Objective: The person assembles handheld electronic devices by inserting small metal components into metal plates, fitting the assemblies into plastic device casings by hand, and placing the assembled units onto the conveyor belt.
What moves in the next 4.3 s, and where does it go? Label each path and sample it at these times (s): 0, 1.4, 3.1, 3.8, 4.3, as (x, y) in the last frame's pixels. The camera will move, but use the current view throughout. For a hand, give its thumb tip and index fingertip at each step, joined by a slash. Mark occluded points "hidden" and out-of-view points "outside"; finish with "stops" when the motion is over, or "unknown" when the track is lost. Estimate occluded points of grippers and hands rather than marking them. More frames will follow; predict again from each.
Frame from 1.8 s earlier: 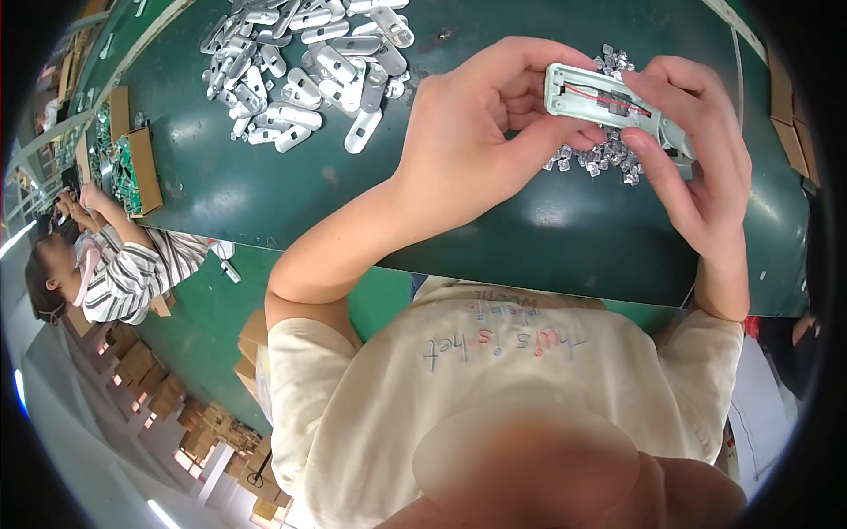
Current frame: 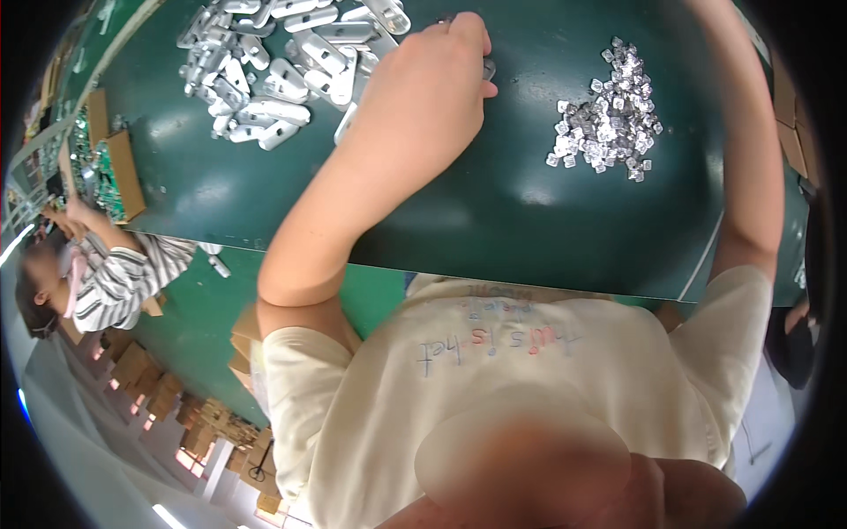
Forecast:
silver oblong metal plate: (487, 67) (575, 63) (544, 22) (537, 21) (533, 21)
left hand: (487, 81)/(474, 48) (566, 83)/(563, 42) (548, 39)/(547, 15) (541, 37)/(539, 17) (536, 37)/(537, 16)

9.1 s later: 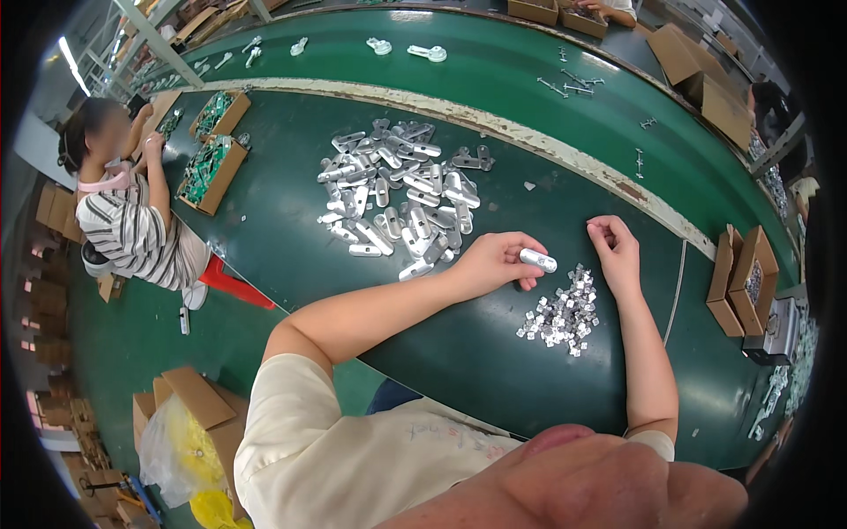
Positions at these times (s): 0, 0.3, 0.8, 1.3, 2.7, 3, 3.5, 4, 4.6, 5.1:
silver oblong metal plate: (537, 259) (537, 259) (539, 256) (543, 257) (537, 259) (534, 262) (531, 260) (525, 256) (519, 255) (517, 252)

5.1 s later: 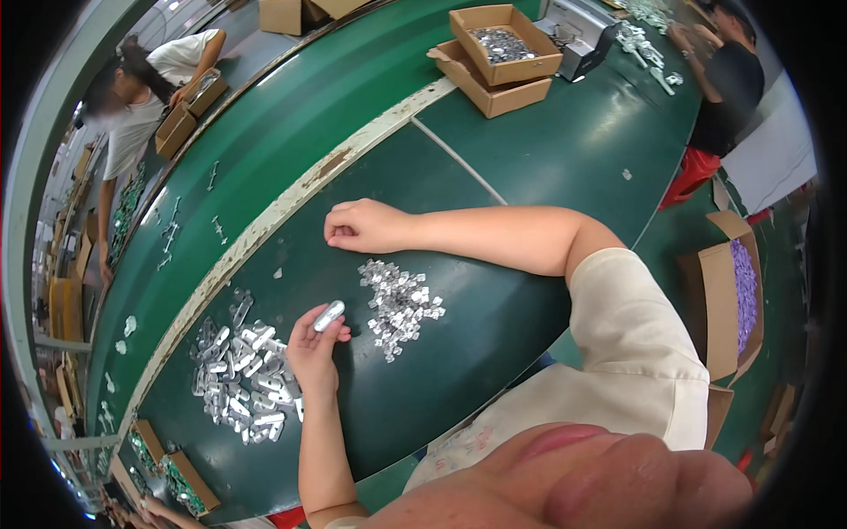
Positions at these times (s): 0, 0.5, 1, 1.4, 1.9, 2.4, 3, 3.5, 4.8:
silver oblong metal plate: (328, 315) (336, 309) (337, 306) (339, 298) (334, 301) (342, 297) (342, 305) (337, 299) (341, 322)
left hand: (337, 322)/(324, 306) (343, 317)/(334, 300) (344, 312)/(337, 296) (347, 306)/(338, 291) (344, 307)/(336, 293) (350, 305)/(342, 290) (350, 312)/(342, 297) (344, 307)/(336, 290) (348, 329)/(337, 313)
right hand: (335, 244)/(336, 239) (339, 236)/(339, 233) (342, 235)/(342, 232) (343, 223)/(345, 221) (342, 218)/(342, 216) (348, 220)/(347, 218) (336, 162)/(276, 133) (625, 58)/outside outside

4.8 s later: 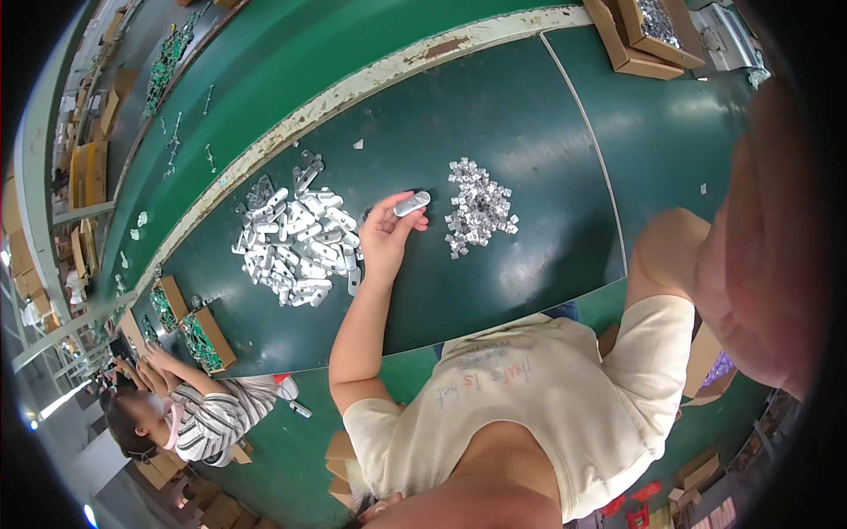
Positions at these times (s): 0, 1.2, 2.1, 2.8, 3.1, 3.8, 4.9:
silver oblong metal plate: (412, 204) (417, 181) (412, 180) (407, 181) (407, 186) (411, 183) (407, 189)
left hand: (417, 212)/(410, 194) (422, 190)/(417, 173) (419, 187)/(412, 166) (415, 190)/(407, 170) (415, 194)/(409, 175) stops

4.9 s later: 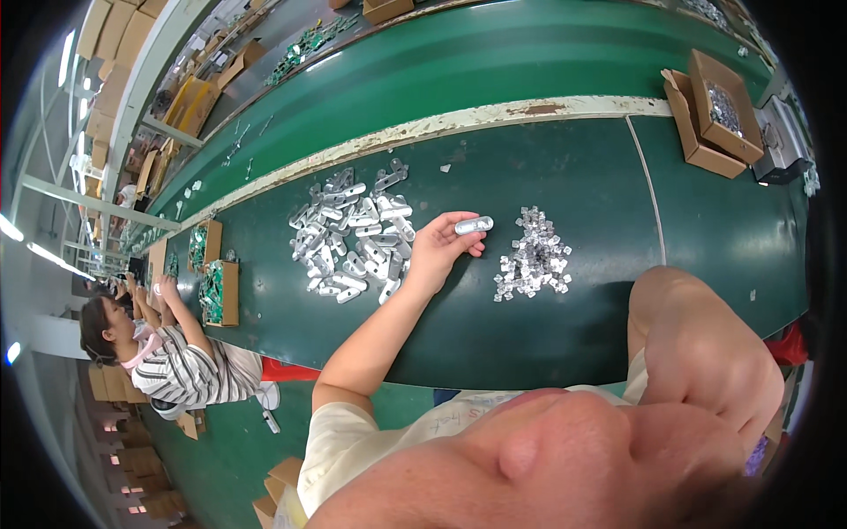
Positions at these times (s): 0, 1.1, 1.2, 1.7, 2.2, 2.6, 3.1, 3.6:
right hand: (693, 465)/(691, 447) (639, 475)/(622, 489) (646, 478)/(629, 489) (640, 502)/(631, 499) (656, 495)/(653, 479) unknown

